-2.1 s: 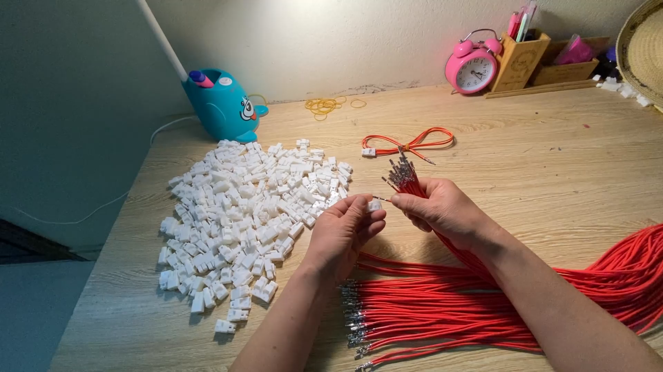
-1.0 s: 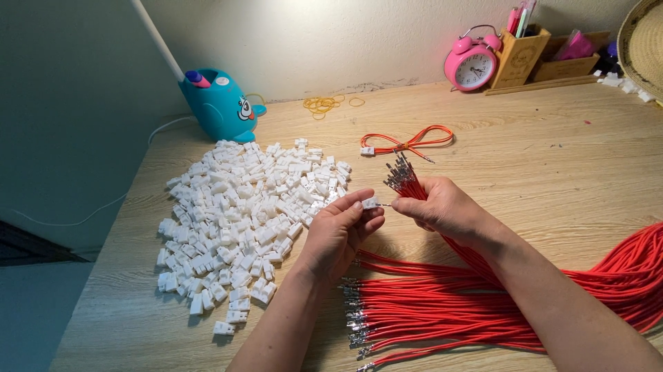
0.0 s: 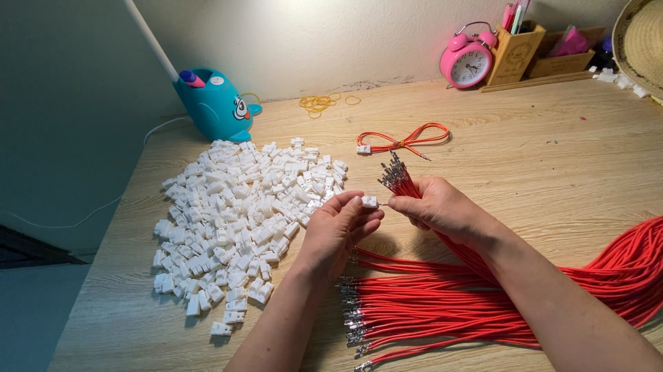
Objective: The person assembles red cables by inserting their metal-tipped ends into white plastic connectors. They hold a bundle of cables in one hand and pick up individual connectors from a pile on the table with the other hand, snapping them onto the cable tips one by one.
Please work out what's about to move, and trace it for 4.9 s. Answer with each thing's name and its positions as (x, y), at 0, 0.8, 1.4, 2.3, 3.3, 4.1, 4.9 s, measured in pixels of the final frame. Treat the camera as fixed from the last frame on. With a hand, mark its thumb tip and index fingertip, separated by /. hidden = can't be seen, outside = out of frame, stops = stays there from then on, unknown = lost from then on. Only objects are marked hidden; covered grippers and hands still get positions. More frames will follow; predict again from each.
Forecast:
right hand: (387, 205)/(405, 209) (383, 205)/(403, 209) (381, 205)/(401, 209) (385, 206)/(400, 210) (386, 207)/(396, 206) (386, 210)/(386, 206) (385, 206)/(401, 210)

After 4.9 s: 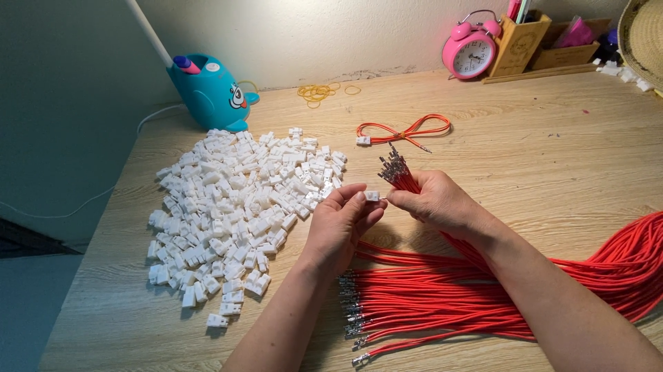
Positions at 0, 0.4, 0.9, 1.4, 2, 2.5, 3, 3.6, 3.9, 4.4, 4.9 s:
bundle of red cables with metal tips: (403, 181) (405, 179) (406, 177) (424, 161) (400, 186) (405, 180) (407, 178) (403, 182) (400, 183) (399, 183) (413, 167)
left hand: (362, 194)/(365, 188) (354, 192)/(357, 186) (371, 196)/(371, 186) (362, 190)/(365, 188) (365, 189)/(368, 192) (354, 190)/(360, 183) (354, 191)/(361, 183) (362, 194)/(368, 185) (365, 194)/(370, 185) (370, 196)/(373, 186) (356, 154)/(359, 134)
right hand: (385, 198)/(400, 202) (390, 197)/(402, 199) (390, 194)/(404, 200) (403, 174)/(403, 170) (381, 199)/(387, 204) (390, 188)/(401, 203) (392, 189)/(402, 200) (388, 194)/(396, 202) (387, 196)/(393, 203) (376, 195)/(383, 204) (393, 180)/(413, 191)

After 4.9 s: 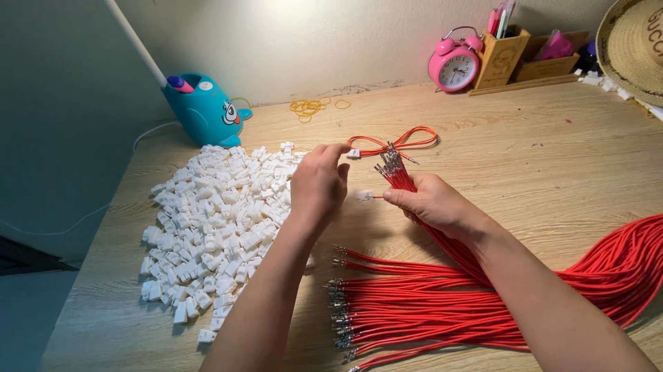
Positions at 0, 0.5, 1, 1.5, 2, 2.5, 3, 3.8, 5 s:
white plastic connector: (364, 195) (370, 189) (371, 195) (372, 200) (374, 206) stops
looped red cable with white connector: (394, 146) (396, 145) (417, 174) (419, 179) stops
left hand: (346, 167)/(348, 148) (356, 153)/(360, 151) (371, 187)/(373, 179) (361, 190)/(365, 183) (371, 203)/(371, 188) (371, 204)/(373, 189) (364, 204)/(371, 189) (367, 208)/(372, 186) (370, 204)/(370, 188)
right hand: (381, 193)/(401, 203) (386, 192)/(400, 193) (386, 194)/(391, 190) (387, 206)/(398, 207) (387, 213)/(397, 215) (392, 211)/(402, 213) (394, 213)/(397, 213) (392, 209)/(388, 204) (395, 211)/(398, 211)

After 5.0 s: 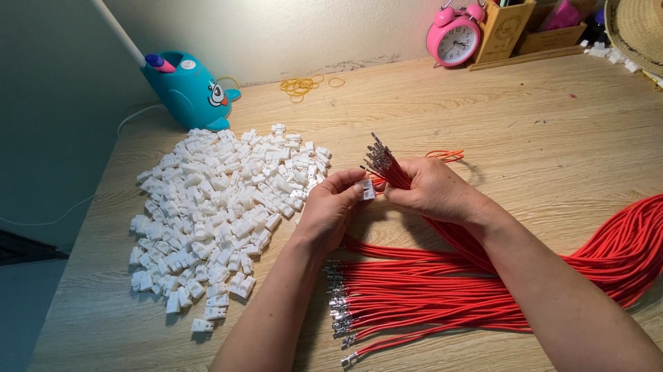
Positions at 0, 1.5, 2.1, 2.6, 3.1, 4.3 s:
bundle of red cables with metal tips: (394, 174) (391, 175) (393, 173) (397, 171) (388, 179) (402, 162)
white plastic connector: (368, 194) (364, 194) (364, 192) (364, 195) (361, 197) (367, 177)
looped red cable with white connector: (416, 165) (413, 167) (412, 164) (417, 163) (417, 163) (379, 95)
left hand: (364, 188)/(364, 172) (361, 187)/(358, 165) (358, 186)/(353, 165) (364, 189)/(355, 167) (359, 189)/(358, 164) (343, 105)/(338, 89)
right hand: (389, 195)/(392, 195) (384, 198)/(389, 197) (383, 193)/(386, 195) (380, 195)/(385, 193) (370, 200)/(373, 196) (382, 182)/(393, 186)

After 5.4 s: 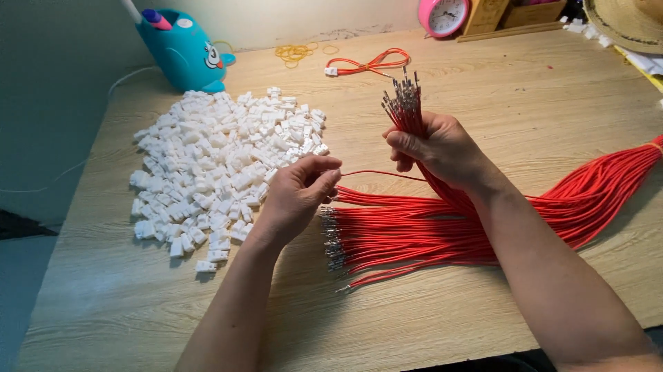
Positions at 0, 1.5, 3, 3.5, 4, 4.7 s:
bundle of red cables with metal tips: (410, 124) (367, 166) (372, 154) (374, 153) (382, 145) (380, 148)
white plastic connector: hidden hidden hidden (327, 141) (337, 152) (347, 159)
left hand: (338, 174)/(342, 161) (326, 143)/(333, 136) (320, 149)/(322, 153) (328, 147)/(330, 135) (338, 158)/(341, 142) (348, 154)/(351, 158)
right hand: (386, 137)/(389, 142) (350, 173)/(358, 181) (355, 165)/(357, 167) (350, 166)/(351, 165) (359, 160)/(368, 162) (356, 164)/(361, 165)

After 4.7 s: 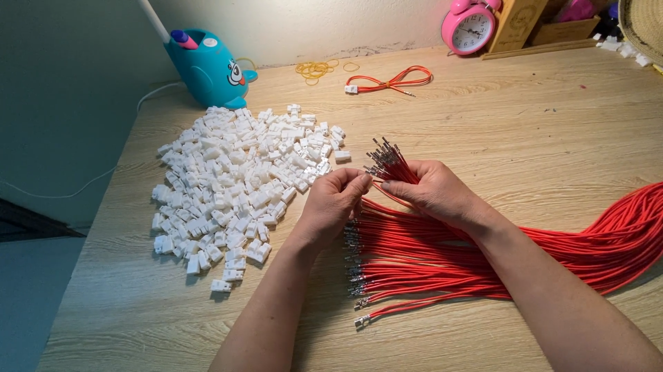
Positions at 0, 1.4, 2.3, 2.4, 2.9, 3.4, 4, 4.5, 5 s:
left hand: (367, 176)/(371, 180) (361, 186)/(364, 155) (380, 191)/(370, 162) (379, 191)/(370, 163) (380, 189)/(370, 163) (380, 189)/(373, 178) (369, 187)/(374, 170) stops
right hand: (375, 187)/(381, 189) (385, 182)/(386, 175) (384, 187)/(385, 185) (383, 187)/(384, 187) (378, 187)/(380, 187) (384, 187)/(384, 184) (382, 189)/(382, 186) (380, 189)/(379, 181) (384, 187)/(384, 177)

